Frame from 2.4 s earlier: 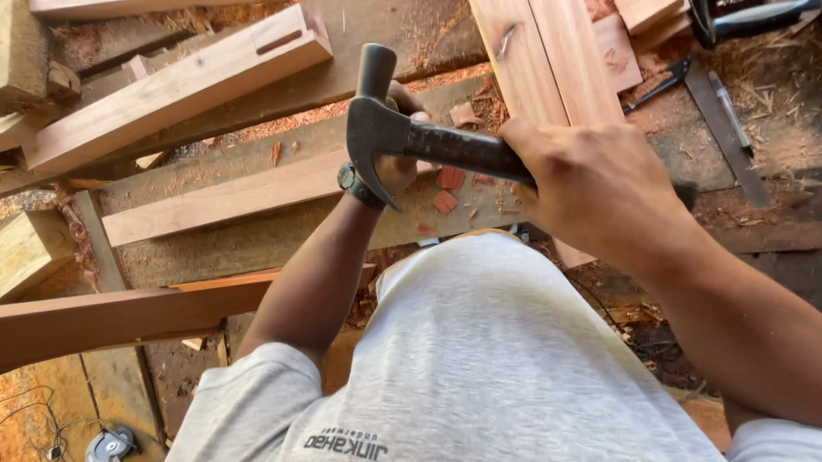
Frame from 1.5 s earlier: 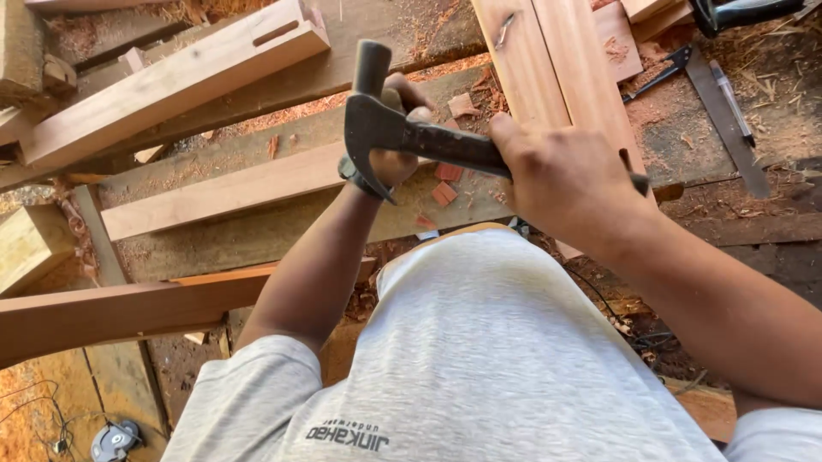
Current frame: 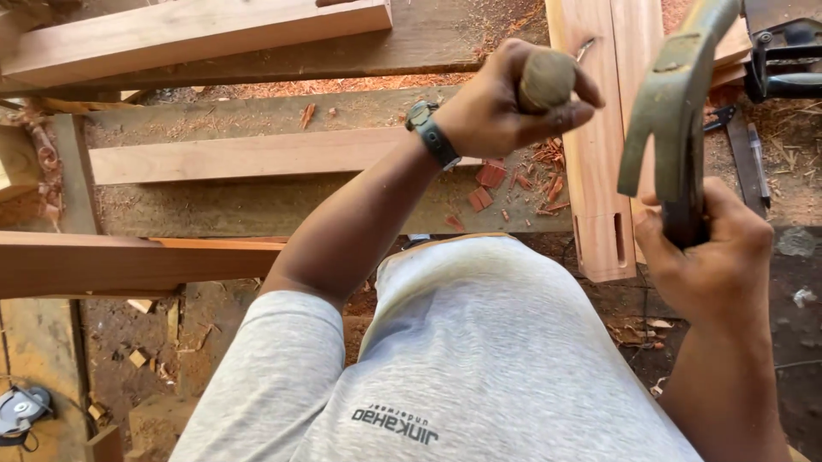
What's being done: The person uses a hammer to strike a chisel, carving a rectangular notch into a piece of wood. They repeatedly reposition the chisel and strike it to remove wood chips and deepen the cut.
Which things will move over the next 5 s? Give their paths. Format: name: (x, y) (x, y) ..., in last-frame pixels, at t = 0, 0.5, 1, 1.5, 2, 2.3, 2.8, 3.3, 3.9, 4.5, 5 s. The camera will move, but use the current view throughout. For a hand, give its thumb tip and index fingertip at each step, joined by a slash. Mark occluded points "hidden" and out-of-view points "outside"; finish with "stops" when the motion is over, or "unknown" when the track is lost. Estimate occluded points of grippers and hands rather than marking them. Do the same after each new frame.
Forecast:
claw hammer with black handle: (677, 141) (676, 178) (657, 181) (680, 167) (569, 151) (708, 154) (754, 194) (766, 193) (701, 198) (573, 170) (689, 198)
chisel with wooden handle: (545, 81) (539, 108) (537, 108) (538, 115) (514, 107) (529, 98) (531, 104) (528, 106) (519, 117) (520, 123) (584, 116)
left hand: (592, 112)/(593, 107) (580, 139)/(523, 134) (575, 137)/(523, 133) (574, 141)/(521, 141) (550, 127)/(522, 98) (555, 126)/(527, 96) (552, 133)/(530, 97) (544, 136)/(533, 103) (529, 144)/(532, 106) (541, 150)/(530, 147) (583, 151)/(608, 139)
right hand: (644, 210)/(653, 204) (630, 240)/(643, 237) (627, 246)/(645, 256) (639, 221)/(661, 234) (613, 214)/(636, 193) (636, 199)/(661, 202) (658, 183)/(671, 189) (652, 183)/(675, 184) (628, 204)/(642, 185) (602, 230)/(612, 202) (647, 260)/(659, 247)

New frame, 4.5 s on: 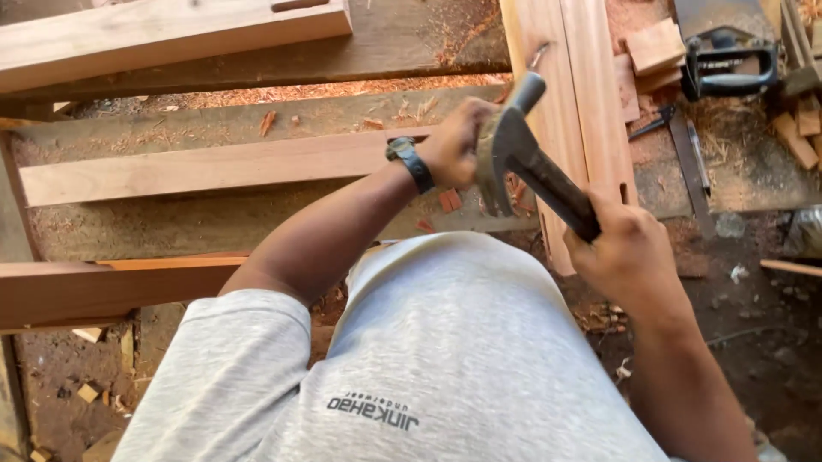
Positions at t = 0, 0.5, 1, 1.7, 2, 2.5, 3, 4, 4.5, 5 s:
claw hammer with black handle: (539, 173) (645, 198) (613, 216) (604, 208) (528, 193) (530, 187) (531, 173) (563, 171) (664, 205) (575, 212)
chisel with wooden handle: (488, 131) (548, 123) (514, 127) (511, 136) (494, 125) (484, 111) (473, 108) (474, 128) (528, 142) (295, 171)
tapered wooden beam with slot: (234, 166) (234, 166) (234, 166) (234, 166) (234, 166) (234, 166) (234, 166) (234, 166) (234, 166) (250, 170)
left hand: (510, 157)/(498, 154) (549, 156)/(572, 145) (554, 155)/(496, 151) (546, 161)/(496, 157) (516, 153)/(496, 135) (505, 143)/(494, 106) (509, 146)/(495, 119) (501, 173)/(502, 138) (567, 143)/(546, 138) (358, 188)/(355, 137)
right hand: (571, 229)/(577, 203) (612, 256)/(622, 243) (601, 265)/(608, 251) (603, 262)/(616, 261) (582, 229)/(599, 210) (568, 227)/(584, 202) (567, 217)/(579, 195) (554, 236)/(557, 214) (597, 258)/(601, 254) (527, 263)/(540, 245)

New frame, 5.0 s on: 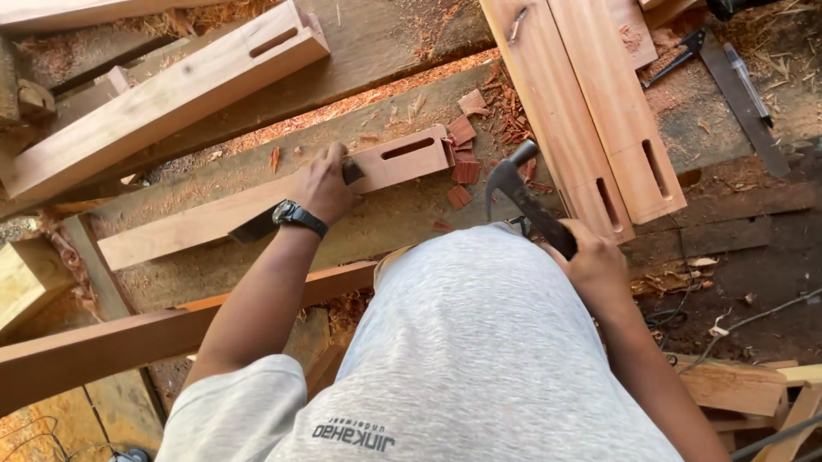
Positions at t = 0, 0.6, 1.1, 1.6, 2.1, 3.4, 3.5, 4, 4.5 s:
claw hammer with black handle: (537, 214) (489, 174) (487, 101) (487, 101) (460, 183) (561, 235) (346, 198) (286, 224) (273, 244)
chisel with wooden handle: (298, 203) (281, 155) (291, 162) (265, 107) (404, 64) (426, 121) (412, 114) (420, 114) (425, 110)
tapered wooden beam with slot: (274, 203) (268, 180) (267, 181) (256, 187) stops
left hand: (361, 204)/(347, 157) (343, 169)/(334, 149) (344, 165)/(329, 129) (324, 106)/(314, 90) (451, 68)/(449, 77) (459, 127)/(438, 138) (454, 133)/(449, 130) (469, 133)/(447, 133) (466, 133)/(445, 116)
right hand: (545, 249)/(558, 227) (509, 216)/(528, 193) (447, 136)/(443, 119) (482, 128)/(480, 115) (519, 229)/(524, 189) (593, 244)/(648, 208) (530, 239)/(538, 175) (509, 236)/(508, 169) (510, 232)/(511, 161)

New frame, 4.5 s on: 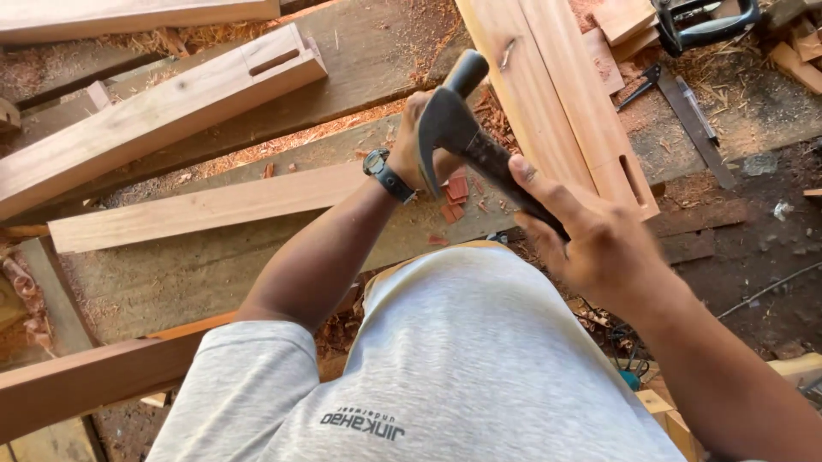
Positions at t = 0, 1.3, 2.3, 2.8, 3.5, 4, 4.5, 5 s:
claw hammer with black handle: (488, 157) (566, 136) (462, 156) (534, 145) (675, 130) (742, 74) (660, 95) (559, 157)
chisel with wooden handle: (434, 121) (438, 107) (428, 123) hidden hidden (427, 142) (446, 93) (445, 106)
left hand: (473, 141)/(452, 126) (489, 105)/(466, 126) (477, 140)/(453, 151) (478, 147)/(467, 143) (456, 154)/(428, 152) (483, 114)/(472, 136) (494, 86)/(483, 110) (491, 108)/(462, 132)
right hand: (531, 224)/(533, 157) (572, 230)/(595, 167) (540, 235)/(548, 162) (542, 235)/(559, 164) (561, 247)/(582, 193) (538, 228)/(540, 173) (575, 230)/(592, 169) (587, 240)/(611, 184)

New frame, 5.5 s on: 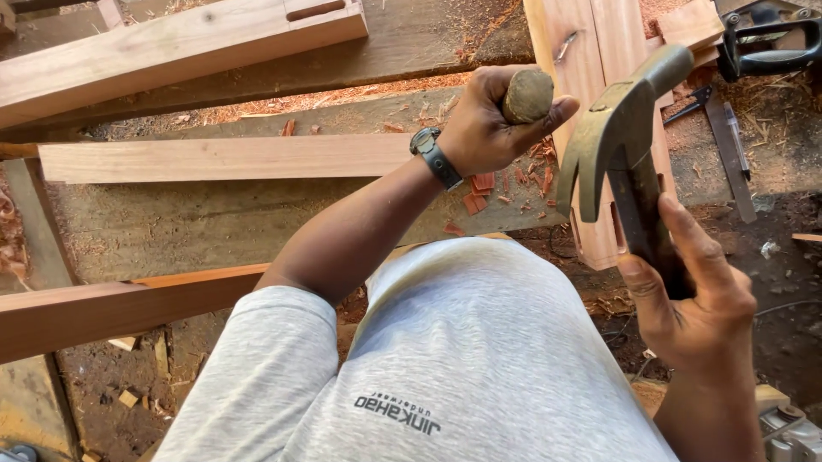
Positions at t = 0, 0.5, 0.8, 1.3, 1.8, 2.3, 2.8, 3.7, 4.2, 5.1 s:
claw hammer with black handle: (629, 186) (568, 141) (659, 134) (664, 149) (647, 144) (619, 137) (620, 153) (634, 195) (626, 186) (615, 167)
chisel with wooden handle: (528, 96) (509, 93) (514, 97) (519, 106) (512, 110) (500, 111) (510, 95) (534, 59) (527, 87) (519, 126)
left hand: (574, 108)/(520, 126) (546, 124)/(505, 117) (547, 116)/(525, 129) (542, 120)/(512, 135) (553, 123)/(514, 142) (539, 129)/(496, 141) (564, 122)/(531, 137) (586, 81)/(543, 102) (571, 104)/(518, 118) (560, 154)/(530, 150)
right hand: (629, 264)/(672, 208) (603, 232)/(617, 165) (655, 242)/(723, 161) (657, 255)/(714, 168) (646, 249)/(703, 181) (615, 245)/(671, 185) (611, 244)/(669, 185) (630, 264)/(667, 212) (621, 264)/(660, 209) (619, 259)/(667, 200)

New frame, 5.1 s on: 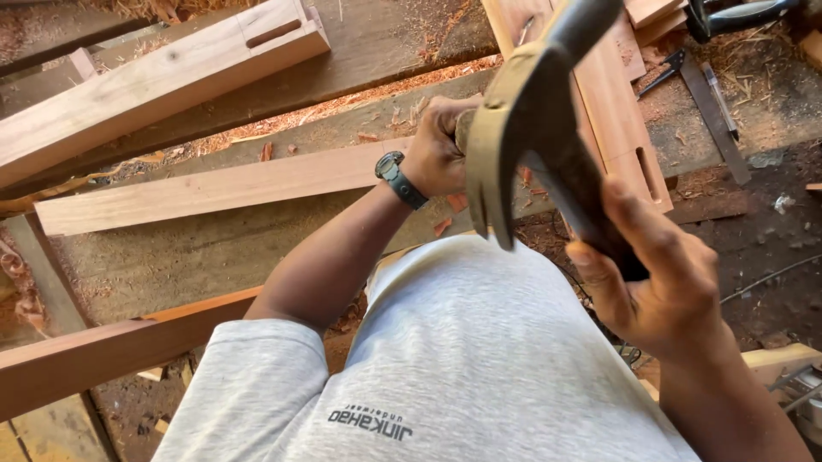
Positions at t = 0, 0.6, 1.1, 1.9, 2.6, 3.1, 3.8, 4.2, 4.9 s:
claw hammer with black handle: (559, 160) (611, 190) (665, 195) (686, 168) (700, 179) (678, 183) (630, 177) (632, 164) (561, 161)
chisel with wooden handle: (469, 128) (472, 22) (451, 183) (433, 152) (465, 218) (408, 177) (470, 31) (461, 86) (407, 166)
tapered wooden beam with slot: (239, 185) (239, 185) (259, 183) (260, 181) (254, 184) stops
left hand: (511, 151)/(484, 150) (503, 39)/(493, 34) (489, 190)/(487, 185) (482, 143)/(475, 127) (518, 204)/(513, 197) (472, 165)/(471, 154) (513, 33)/outside (514, 58)/(508, 72) (413, 154)/(406, 138)
right hand: (576, 251)/(609, 188) (608, 250)/(645, 199) (656, 231)/(679, 189) (692, 213)/(703, 164) (705, 222)/(713, 171) (682, 225)/(693, 172) (629, 222)/(648, 171) (635, 211)/(654, 156) (620, 219)/(608, 151)

